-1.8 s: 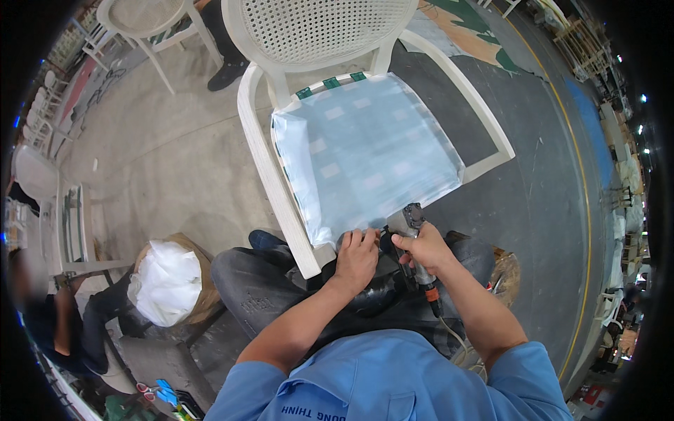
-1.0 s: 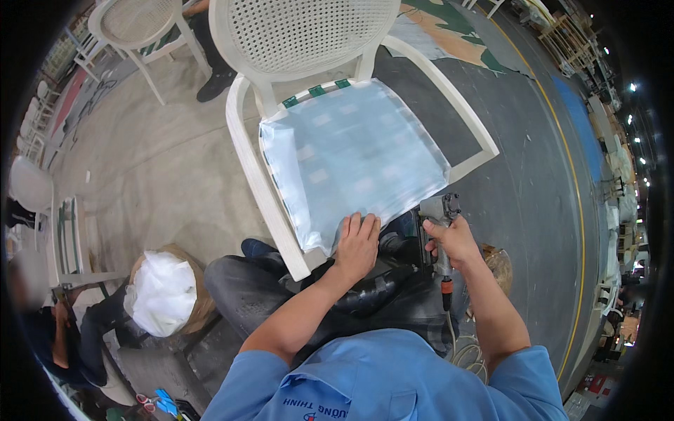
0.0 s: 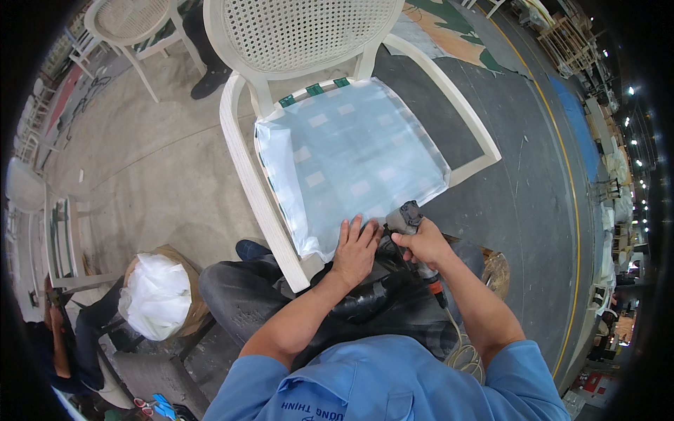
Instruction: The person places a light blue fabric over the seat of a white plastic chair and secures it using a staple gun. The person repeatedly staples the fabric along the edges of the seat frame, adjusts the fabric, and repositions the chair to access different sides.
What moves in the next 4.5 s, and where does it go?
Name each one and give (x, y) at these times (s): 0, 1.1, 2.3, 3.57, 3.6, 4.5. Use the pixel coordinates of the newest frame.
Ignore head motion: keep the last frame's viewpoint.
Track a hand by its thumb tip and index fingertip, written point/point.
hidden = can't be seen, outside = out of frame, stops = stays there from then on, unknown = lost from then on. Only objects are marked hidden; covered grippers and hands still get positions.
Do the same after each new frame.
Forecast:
gray pneumatic staple gun: (414, 234) (437, 226) (468, 217) (443, 211) (442, 211) (524, 245)
left hand: (373, 249)/(381, 227) (388, 237)/(396, 215) (401, 229)/(408, 204) (399, 230)/(409, 207) (399, 230)/(409, 207) (373, 276)/(383, 256)
right hand: (392, 236)/(396, 228) (415, 224)/(420, 219) (452, 211)/(452, 208) (426, 213)/(429, 204) (426, 212)/(429, 204) (521, 234)/(517, 232)

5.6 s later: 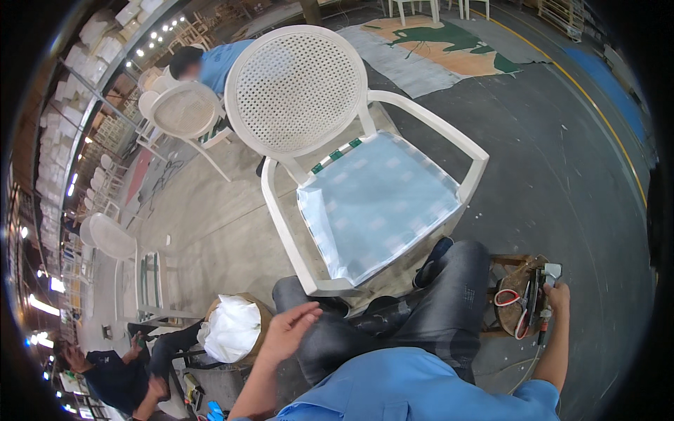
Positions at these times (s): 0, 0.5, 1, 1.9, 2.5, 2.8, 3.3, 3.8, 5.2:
white cane-back armchair with light blue seat fabric: (358, 181) (357, 162) (368, 140) hidden hidden hidden outside outside outside
gray pneumatic staple gun: (547, 288) (565, 260) stops
left hand: (314, 315)/(318, 301) (217, 69)/(212, 66) (250, 40)/(250, 55) outside outside outside outside outside outside
right hand: (554, 285)/(559, 282) (448, 223)/(431, 234) (449, 235)/(431, 223) unknown

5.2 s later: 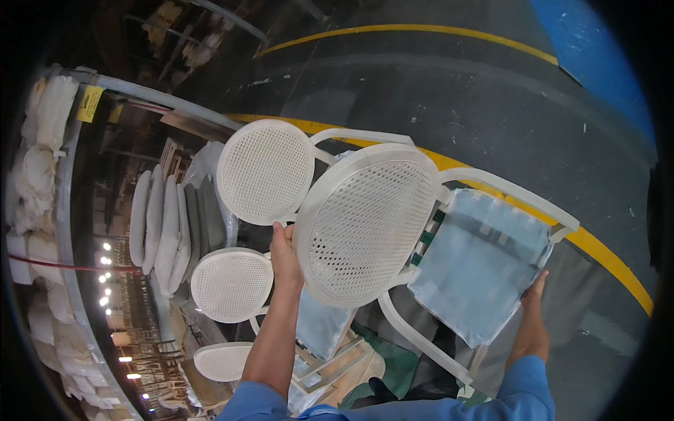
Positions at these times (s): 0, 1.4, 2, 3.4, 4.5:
left hand: (274, 222)/(309, 221) outside outside unknown
right hand: (549, 265)/(533, 261) (364, 374)/(372, 368) outside outside outside

